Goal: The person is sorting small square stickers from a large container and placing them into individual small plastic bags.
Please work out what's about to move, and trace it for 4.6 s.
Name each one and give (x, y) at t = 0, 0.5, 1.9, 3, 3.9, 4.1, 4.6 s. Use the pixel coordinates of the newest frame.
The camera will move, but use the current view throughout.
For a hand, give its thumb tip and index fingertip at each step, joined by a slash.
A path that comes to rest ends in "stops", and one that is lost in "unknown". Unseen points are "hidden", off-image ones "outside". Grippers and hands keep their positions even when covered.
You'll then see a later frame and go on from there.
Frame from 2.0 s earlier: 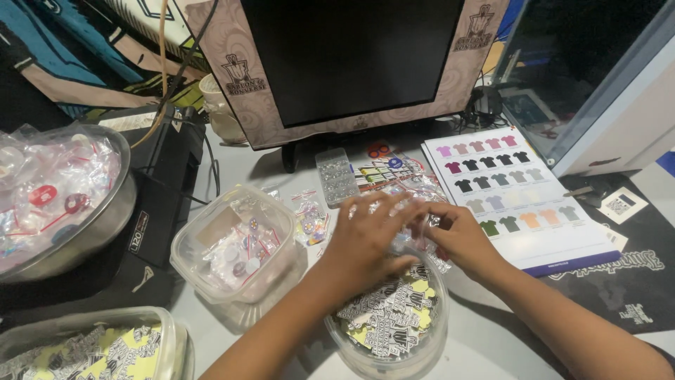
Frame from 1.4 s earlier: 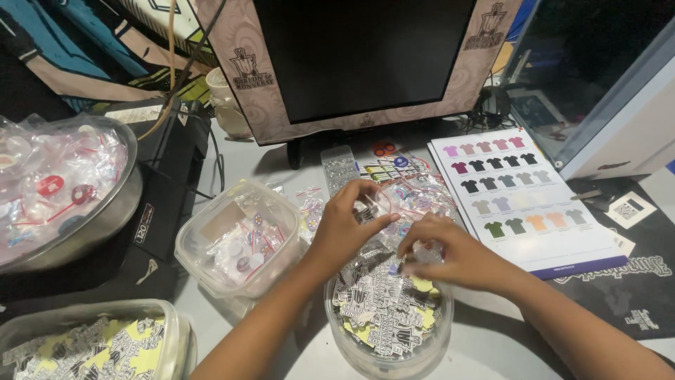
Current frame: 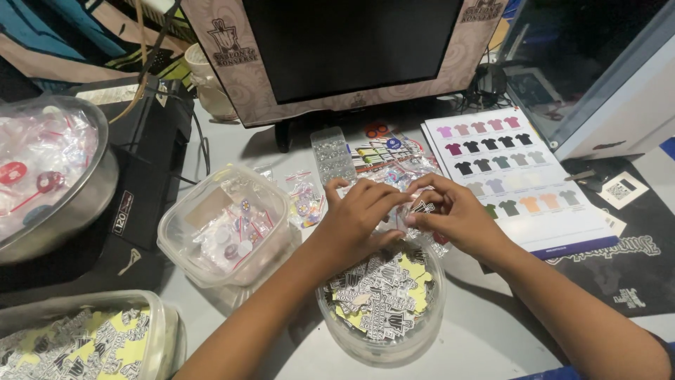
black-and-white logo sticker: (424, 207) (417, 214) (411, 215) (403, 206) stops
left hand: (399, 233)/(405, 198) (407, 240)/(412, 205) (402, 213)/(401, 208) (402, 217)/(397, 199) (394, 201)/(389, 198) (399, 207)/(394, 204) (397, 205)/(393, 198)
right hand: (407, 222)/(408, 195) (406, 223)/(402, 211) (406, 219)/(408, 215) (414, 218)/(418, 217) (411, 212)/(410, 213) (408, 223)/(410, 219) (414, 213)/(416, 209)

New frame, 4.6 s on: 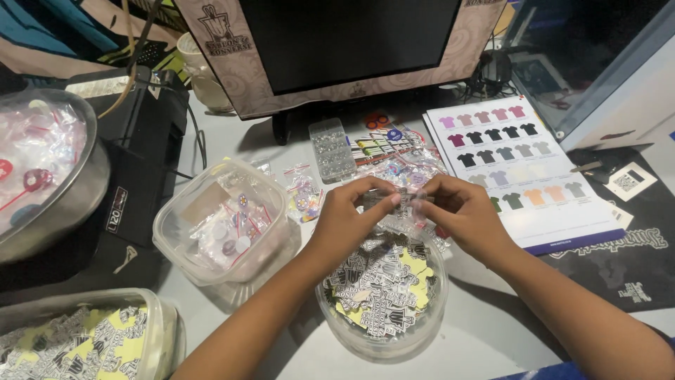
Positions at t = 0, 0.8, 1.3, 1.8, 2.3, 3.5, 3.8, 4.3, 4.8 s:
small clear zip bag: (392, 205) (396, 203) (401, 213) (399, 207) (406, 207) (413, 194) (415, 192) (419, 200) (407, 186)
black-and-white logo sticker: (401, 201) (397, 198) (404, 209) (403, 205) (406, 207) (415, 193) (415, 191) (421, 199) (406, 188)
left hand: (398, 200)/(395, 193) (398, 202)/(396, 177) (400, 209)/(406, 184) (393, 205)/(401, 188) (395, 203)/(400, 184) (408, 210)/(406, 170) (403, 203)/(399, 181) (410, 203)/(405, 194) (390, 192)/(381, 182)
right hand: (415, 208)/(418, 203) (412, 209)/(425, 206) (421, 212)/(423, 205) (418, 220)/(417, 211) (423, 215)/(414, 203) (422, 206)/(423, 189) (421, 202)/(424, 191) (418, 201)/(424, 199) (424, 196)/(410, 193)

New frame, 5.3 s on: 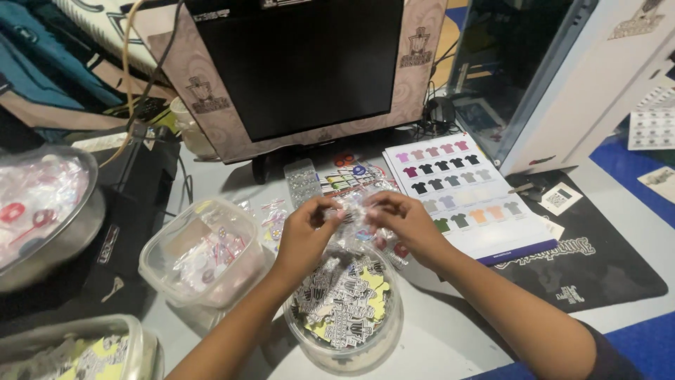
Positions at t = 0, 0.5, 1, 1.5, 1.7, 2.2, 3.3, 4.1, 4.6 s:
small clear zip bag with purple pin badge: hidden hidden hidden hidden hidden hidden (339, 221) (309, 258) (304, 254)
left hand: (343, 214)/(337, 205) (281, 248)/(275, 228) (220, 357)/(205, 336) (230, 372)/(211, 350) (240, 367)/(214, 342) (236, 366)/(219, 353) (252, 336)/(244, 331) (295, 258)/(295, 255) (295, 252)/(290, 250)
right hand: (371, 213)/(366, 204) (378, 206)/(372, 201) (376, 216)/(373, 195) (331, 230)/(324, 221) (256, 250)/(248, 238) (217, 245)/(202, 219) (347, 215)/(346, 216) (324, 262)/(323, 243) (345, 230)/(341, 228)

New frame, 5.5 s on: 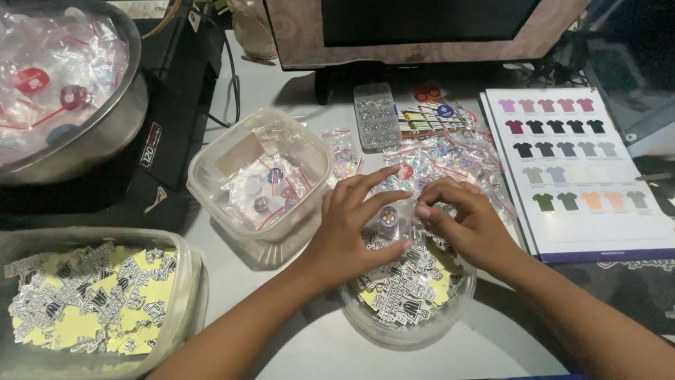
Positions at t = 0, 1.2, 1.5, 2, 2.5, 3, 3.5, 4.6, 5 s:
left hand: (408, 245)/(407, 190) (406, 243)/(404, 197) (408, 246)/(406, 198) (405, 241)/(405, 206) (405, 235)/(400, 196) (404, 232)/(398, 195) (401, 233)/(397, 195) (401, 233)/(397, 201) (400, 234)/(397, 201)
right hand: (417, 211)/(419, 213) (414, 233)/(412, 221) (409, 239)/(408, 226) (425, 221)/(416, 227) (403, 260)/(413, 232) (422, 217)/(414, 216) (434, 199)/(421, 205) (424, 261)/(402, 252) (423, 254)/(406, 250)

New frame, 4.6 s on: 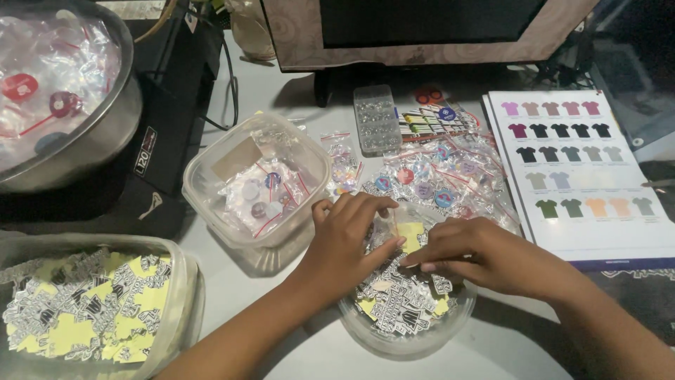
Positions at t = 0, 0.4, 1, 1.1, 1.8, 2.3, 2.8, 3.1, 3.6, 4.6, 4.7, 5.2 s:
small clear zip bag with purple pin badge: (383, 229) (384, 228) (384, 231) (386, 232) (392, 246) (394, 246) (406, 247) (403, 243) stops
black-and-white logo sticker with yellow backing: hidden hidden (441, 259) (443, 242) (433, 255) (422, 246) (429, 226) (426, 222) (428, 226) (428, 223) (428, 223) (422, 226)
left hand: (399, 243)/(395, 210) (399, 243)/(395, 210) (398, 244)/(396, 206) (400, 247)/(399, 208) (410, 264)/(408, 221) (410, 260)/(407, 217) (415, 253)/(407, 221) (414, 250)/(404, 216) (417, 253)/(408, 220) (411, 246)/(409, 216) (414, 250)/(407, 216) (416, 250)/(406, 217)
right hand: (423, 273)/(400, 263) (422, 266)/(404, 261) (424, 245)/(423, 228) (431, 224)/(434, 217) (415, 236)/(422, 234) (417, 239)/(419, 206) (414, 236)/(428, 241) (416, 241)/(417, 238) (415, 249)/(407, 238) (410, 229)/(413, 235) (410, 231)/(411, 235) (414, 237)/(409, 235)

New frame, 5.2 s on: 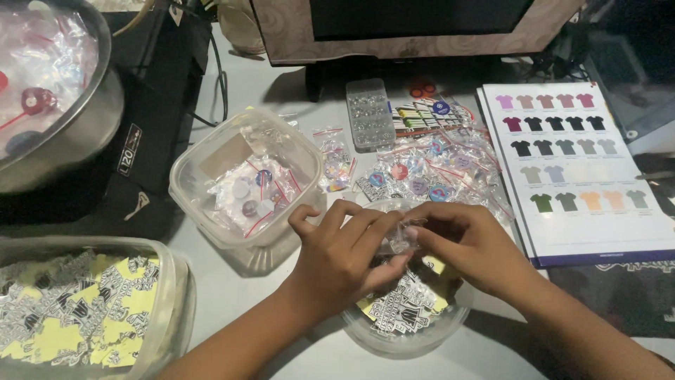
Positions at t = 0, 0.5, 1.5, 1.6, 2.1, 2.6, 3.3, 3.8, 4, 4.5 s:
left hand: (408, 248)/(398, 215) (413, 250)/(400, 219) (402, 249)/(390, 202) (402, 248)/(387, 202) (404, 250)/(387, 210) (403, 246)/(384, 211) (409, 254)/(395, 220) (420, 261)/(416, 217) stops
right hand: (407, 234)/(402, 232) (405, 238)/(401, 236) (414, 241)/(415, 234) (416, 230)/(418, 229) (433, 202)/(436, 227) (432, 205)/(430, 216) (411, 236)/(412, 212) (414, 239)/(418, 245) (410, 241)/(431, 244) (407, 243)/(406, 244)

